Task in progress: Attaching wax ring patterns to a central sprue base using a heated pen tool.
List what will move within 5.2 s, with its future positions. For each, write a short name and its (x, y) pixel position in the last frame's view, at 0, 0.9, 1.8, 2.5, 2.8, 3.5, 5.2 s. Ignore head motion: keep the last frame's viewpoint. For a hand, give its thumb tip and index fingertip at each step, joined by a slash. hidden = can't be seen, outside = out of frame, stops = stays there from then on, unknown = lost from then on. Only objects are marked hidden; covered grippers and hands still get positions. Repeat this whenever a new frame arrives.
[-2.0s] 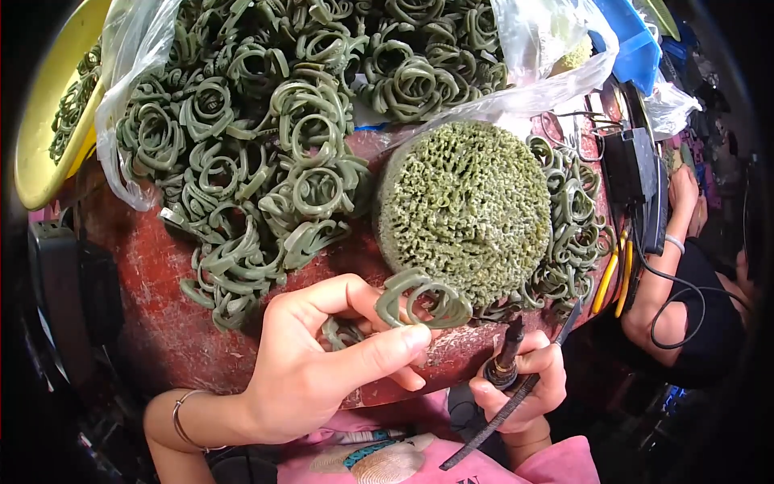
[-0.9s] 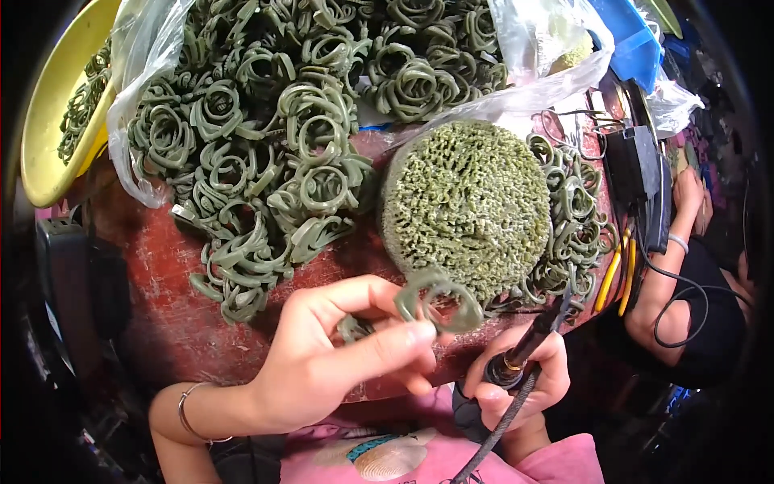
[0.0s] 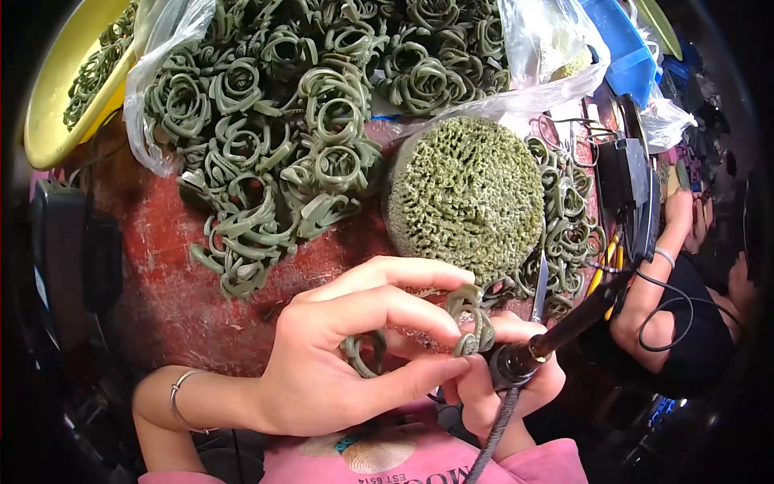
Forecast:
green wax ring pattern: (470, 321) (442, 298) (418, 281) stops
green wax ring pattern: (364, 351) (349, 353) (338, 336) stops
black corded heated pen: (537, 348) (518, 325) (491, 367) stops
slim craft knife: (538, 309) (553, 320) (530, 337) (529, 334) stops
left hand: (440, 370)/(445, 333) (412, 338)/(427, 319) (410, 326)/(409, 304) (410, 326)/(412, 302) (413, 327)/(411, 304) (418, 333)/(414, 305) (415, 333)/(413, 310)
right hand: (443, 360)/(470, 330) (469, 353)/(518, 321) (436, 387)/(471, 360) stops

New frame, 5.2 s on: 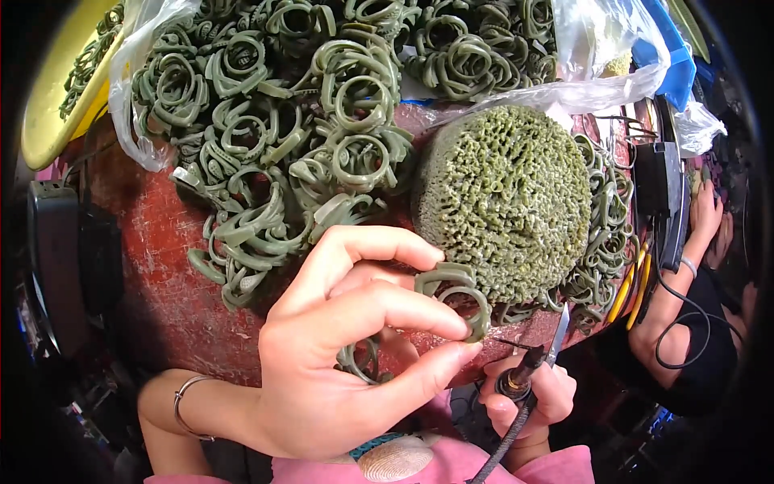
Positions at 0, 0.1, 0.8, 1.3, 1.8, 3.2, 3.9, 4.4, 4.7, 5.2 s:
green wax ring pattern: (455, 300) (454, 299) (467, 309) (474, 321) (471, 314) (469, 338) (520, 334) (523, 363) (523, 363) (469, 384)
green wax ring pattern: (360, 359) (360, 358) (359, 362) (360, 355) (362, 339) (387, 377) (364, 342) (378, 352) (383, 361) (368, 374)
black corded heated pen: (519, 376) (518, 376) (533, 371) (529, 371) (528, 371) (582, 384) (617, 367) (630, 371) (626, 368) (575, 394)
slim craft knife: (556, 342) (556, 342) (562, 330) (560, 332) (558, 332) (592, 333) (605, 320) (600, 326) (594, 322) (594, 351)
left hand: (443, 352)/(445, 331) (442, 351)/(444, 330) (435, 355)/(447, 329) (433, 349)/(451, 315) (436, 334)/(448, 314) (430, 302)/(446, 333) (447, 337)/(443, 334) (461, 358)/(467, 336) (474, 381)/(486, 329) (452, 364)/(483, 336)
right hand: (461, 396)/(494, 371) (461, 394)/(496, 370) (485, 394)/(504, 361) (478, 394)/(500, 361) (474, 397)/(498, 361) (466, 389)/(508, 336) (537, 380)/(550, 347) (555, 395)/(562, 362) (526, 393)/(552, 365) (518, 444)/(534, 348)

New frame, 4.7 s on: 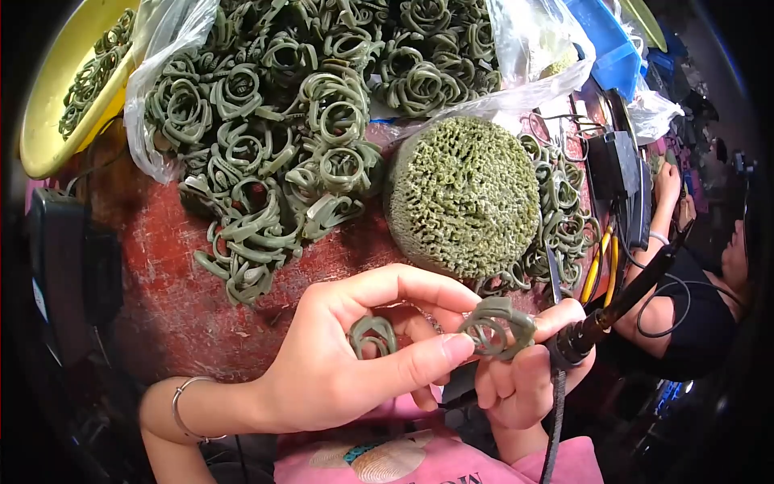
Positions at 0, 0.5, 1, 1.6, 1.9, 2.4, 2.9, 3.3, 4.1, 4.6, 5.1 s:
green wax ring pattern: (497, 329) (451, 351) (439, 343) (440, 343) (441, 342) (441, 343) (440, 345) (439, 344) (442, 343) (441, 341) (439, 332)
green wax ring pattern: (373, 338) (360, 351) (355, 359) (356, 360) (357, 360) (358, 360) (356, 361) (356, 362) (355, 362) (354, 359) (355, 338)
black corded heated pen: (596, 324) (554, 358) (498, 366) (496, 367) (496, 367) (499, 365) (504, 364) (497, 367) (497, 369) (507, 366) (533, 364)
slim craft knife: (556, 288) (564, 316) (535, 332) (536, 331) (535, 332) (536, 331) (535, 330) (534, 330) (535, 330) (537, 328) (541, 325)
left hand: (454, 344)/(459, 303) (433, 337)/(456, 305) (406, 335)/(442, 303) (410, 337)/(440, 302) (411, 336)/(443, 302) (413, 335)/(444, 301) (401, 336)/(442, 308) (406, 339)/(441, 306) (412, 337)/(438, 305) (413, 335)/(439, 302) (431, 323)/(434, 294)
right hand: (505, 358)/(526, 332) (508, 406)/(510, 325) (443, 396)/(481, 358) (443, 392)/(478, 359) (444, 388)/(480, 360) (446, 386)/(484, 356) (450, 389)/(483, 357) (446, 388)/(476, 359) (445, 391)/(476, 363) (452, 389)/(480, 361) (452, 397)/(478, 351)

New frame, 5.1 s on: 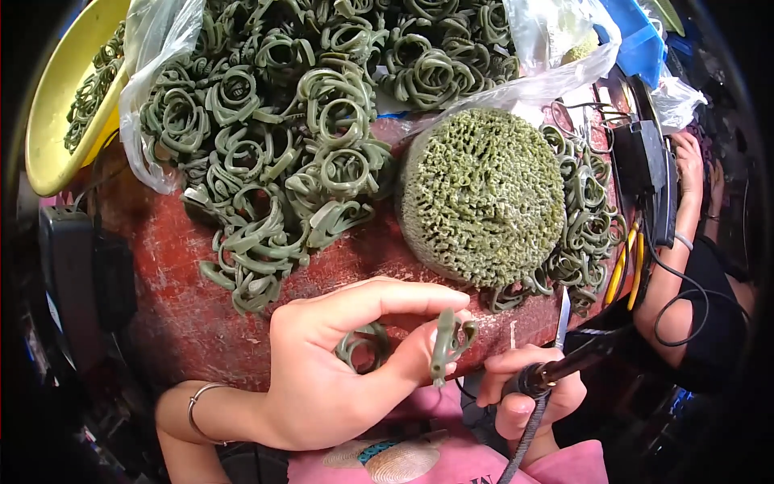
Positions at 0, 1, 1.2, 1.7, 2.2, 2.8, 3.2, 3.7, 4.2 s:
green wax ring pattern: (450, 342) (495, 344) (494, 344) (503, 346) (506, 345) (467, 353) (476, 347) (475, 350) (468, 323)
green wax ring pattern: (362, 347) (372, 377) (374, 369) (377, 364) (384, 352) (382, 345) (375, 376) (379, 381) (374, 344)
black corded heated pen: (550, 373) (587, 368) (589, 373) (595, 378) (592, 359) (580, 366) (577, 361) (563, 360) (585, 350)
slim craft knife: (561, 332) (587, 318) (588, 319) (594, 323) (579, 314) (574, 319) (567, 318) (561, 316) (595, 317)
left hand: (442, 334)/(447, 301) (426, 337)/(465, 306) (428, 337)/(461, 310) (439, 341)/(464, 322) (454, 342)/(474, 316) (448, 348)/(480, 318) (431, 339)/(475, 308) (434, 345)/(466, 312) (449, 357)/(445, 337)
right hand: (465, 404)/(494, 357) (493, 374)/(520, 346) (489, 376)/(522, 350) (492, 381)/(498, 355) (487, 378)/(501, 357) (495, 379)/(508, 348) (498, 373)/(515, 346) (472, 370)/(486, 352) (497, 365)/(535, 315)

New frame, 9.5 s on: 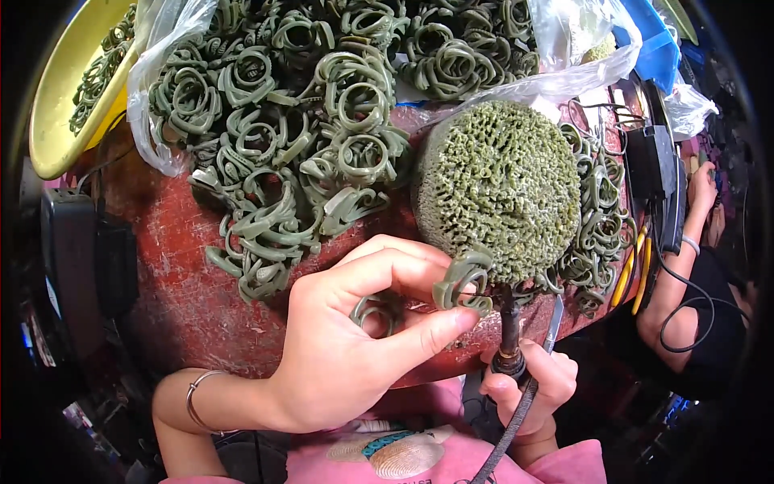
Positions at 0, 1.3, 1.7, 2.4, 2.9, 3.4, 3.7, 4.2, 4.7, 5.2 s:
green wax ring pattern: (464, 283) (465, 285) (461, 284) (441, 281) (474, 276) (462, 280) (371, 331) (279, 305) (281, 317) (228, 286)
green wax ring pattern: (376, 313) (374, 319) (373, 319) (365, 312) (376, 312) (356, 304) hidden hidden hidden hidden
black corded heated pen: (509, 351) (511, 351) (515, 353) (648, 190) (622, 165) (638, 197) stops
slim craft knife: (551, 338) (551, 337) (552, 335) (627, 267) (614, 227) (632, 326) (510, 330) (502, 297) (498, 318) (487, 314)
left hand: (447, 321)/(450, 293) (452, 325)/(457, 297) (447, 326)/(450, 297) (443, 313)/(440, 289) (465, 313)/(463, 288) (445, 303)/(461, 267) (358, 349)/(373, 320) (269, 317)/(281, 296) (273, 325)/(284, 306) (220, 288)/(227, 254)
right hand: (466, 378)/(497, 352) (467, 380)/(499, 352) (471, 381)/(500, 356) (643, 202)/(646, 213) (617, 186)/(631, 192) (563, 316)/(590, 313) (471, 340)/(469, 330) (469, 311)/(472, 306) (457, 328)/(468, 321) (442, 329)/(451, 326)

